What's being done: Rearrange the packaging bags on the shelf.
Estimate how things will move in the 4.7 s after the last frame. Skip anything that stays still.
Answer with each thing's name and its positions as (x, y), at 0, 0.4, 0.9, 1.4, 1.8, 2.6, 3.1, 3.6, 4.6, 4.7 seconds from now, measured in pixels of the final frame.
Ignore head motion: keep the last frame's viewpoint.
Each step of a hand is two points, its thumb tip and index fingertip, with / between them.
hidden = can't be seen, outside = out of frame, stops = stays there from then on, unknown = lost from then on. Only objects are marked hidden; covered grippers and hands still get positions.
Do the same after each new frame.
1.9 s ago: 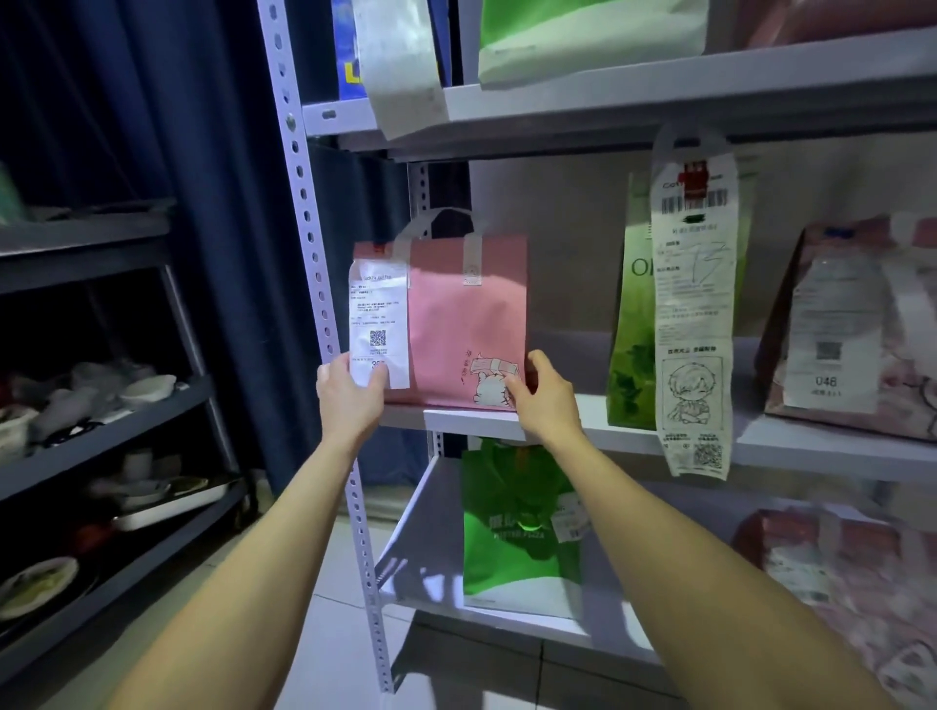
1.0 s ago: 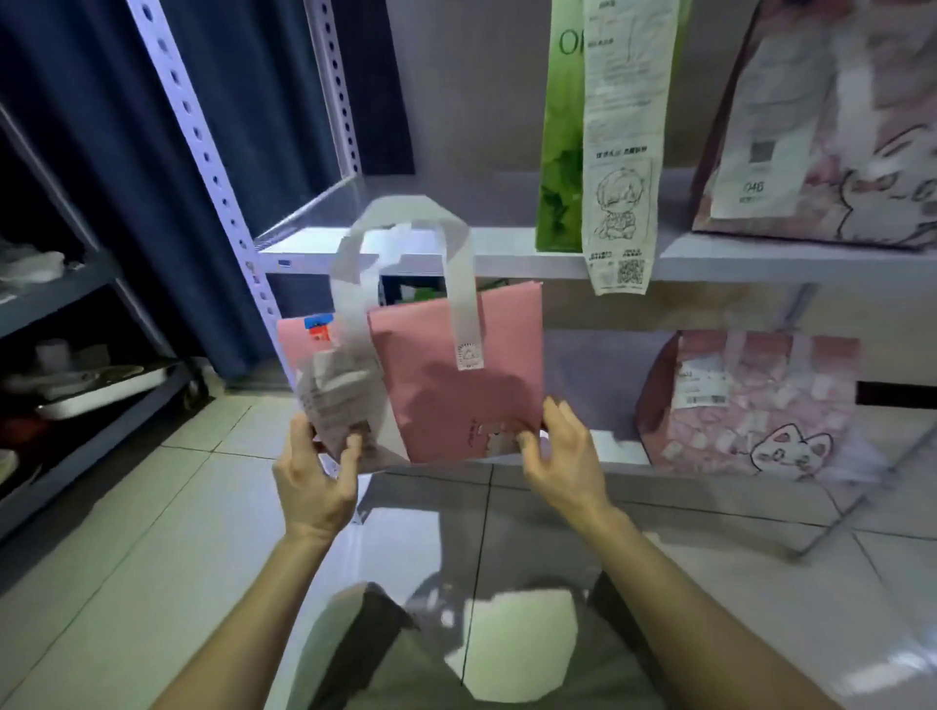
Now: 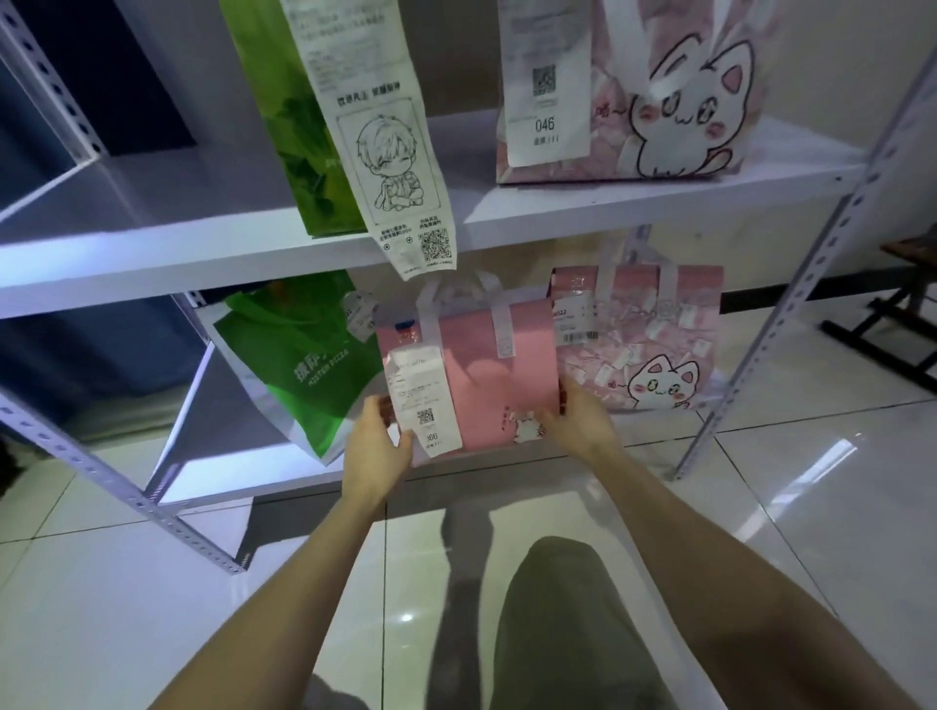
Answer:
plain pink bag with receipt: (471, 381) (490, 378) (490, 378) (490, 378) (490, 378) (490, 378) (490, 378) (490, 378) (488, 382) (515, 391)
pink cat bag with long receipt: (632, 81) (632, 81) (620, 53) (673, 36) outside (114, 128) (96, 119) (87, 117) stops
left hand: (409, 430)/(395, 409) (503, 310)/(495, 293) (569, 151)/(526, 115) (545, 160)/(521, 79) (200, 39)/outside outside outside (240, 411)/(231, 380) (402, 397)/(400, 390) (425, 404)/(426, 396)
right hand: (540, 411)/(547, 384) (617, 271)/(624, 276) (673, 111)/(765, 83) (734, 126)/(852, 86) outside (167, 211)/(198, 161) (142, 237)/(199, 183) (400, 394)/(411, 366) (559, 419)/(576, 396) (590, 430)/(608, 406)

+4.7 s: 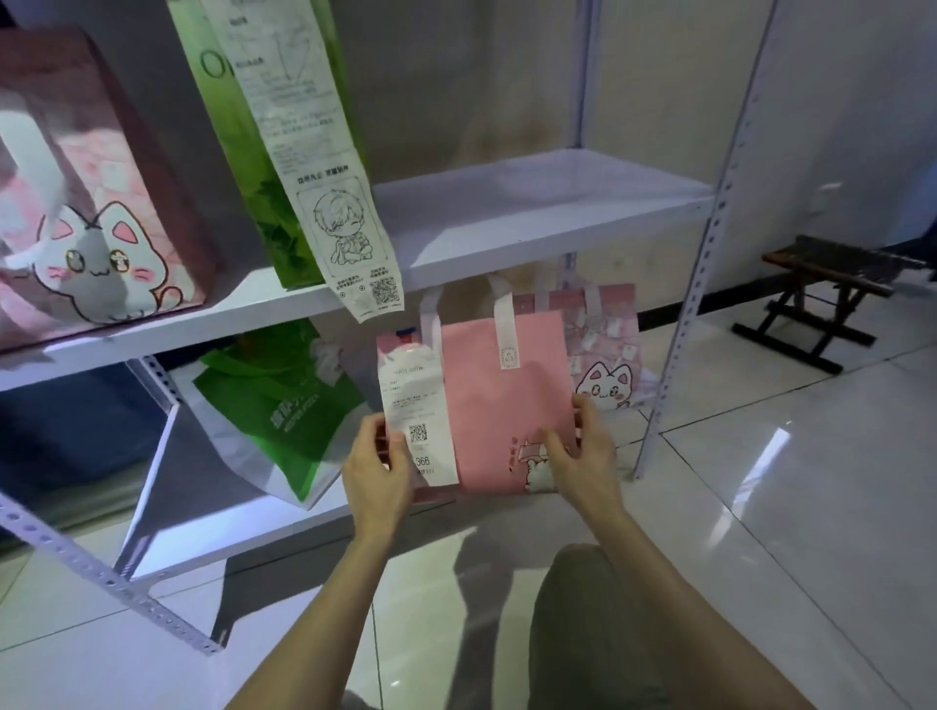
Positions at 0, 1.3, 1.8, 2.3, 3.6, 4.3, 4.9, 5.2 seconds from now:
plain pink bag with receipt: (477, 405) (519, 129) (553, 160) stops
pink cat bag with small label: (597, 348) (597, 348) (597, 348) (597, 348) (336, 504) (185, 598) (252, 508) (266, 502)
green Mister Pizza bag: (275, 413) (275, 413) (275, 413) (275, 413) (275, 413) (279, 408) (454, 383) (465, 366)
left hand: (398, 429)/(399, 421) (454, 232)/(430, 158) (446, 263)/(414, 191) (461, 408)/(456, 394) (259, 490)/(269, 490) (66, 626)/(79, 631) (157, 504)/(167, 501) (176, 491)/(186, 483)
right hand: (545, 429)/(558, 407) (549, 187)/(601, 161) (579, 199)/(645, 173) (522, 387)/(543, 367) (419, 433)/(421, 446) (345, 413)/(346, 414) (506, 401)/(504, 397) (513, 388)/(509, 389)

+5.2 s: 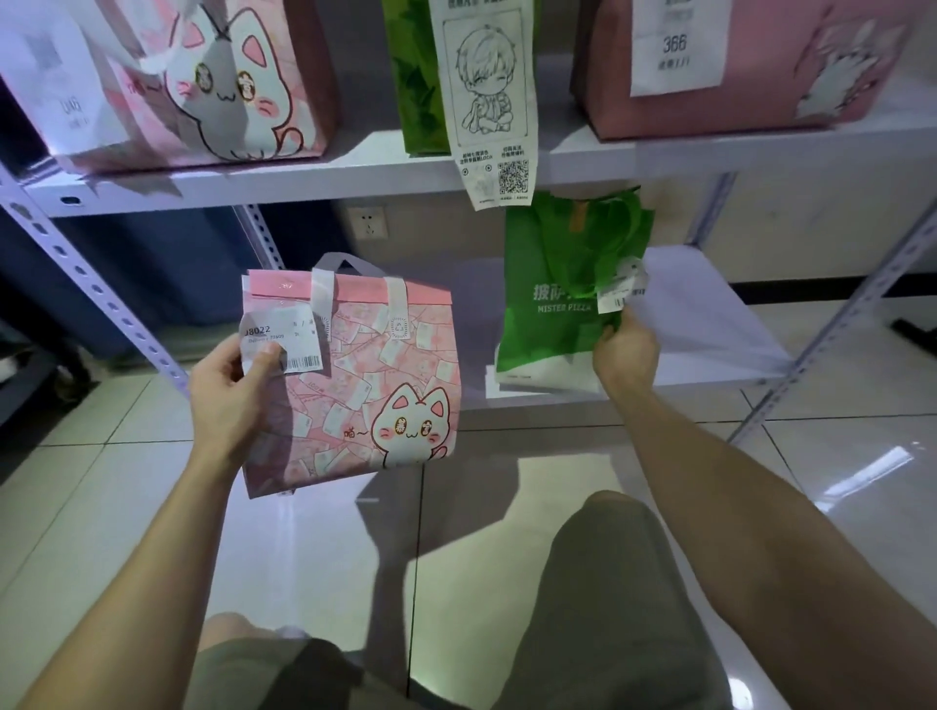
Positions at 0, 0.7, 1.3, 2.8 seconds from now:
pink cat bag with small label: (351, 381) (311, 311) (341, 327) (311, 326)
green Mister Pizza bag: (571, 293) (566, 295) (566, 295) (543, 293)
left hand: (273, 348)/(281, 343) (226, 294)/(230, 315) (304, 385)/(280, 353) (498, 351)/(492, 350)
right hand: (619, 329)/(613, 330) (425, 315)/(434, 326) (405, 372)/(419, 332) (564, 365)/(582, 330)

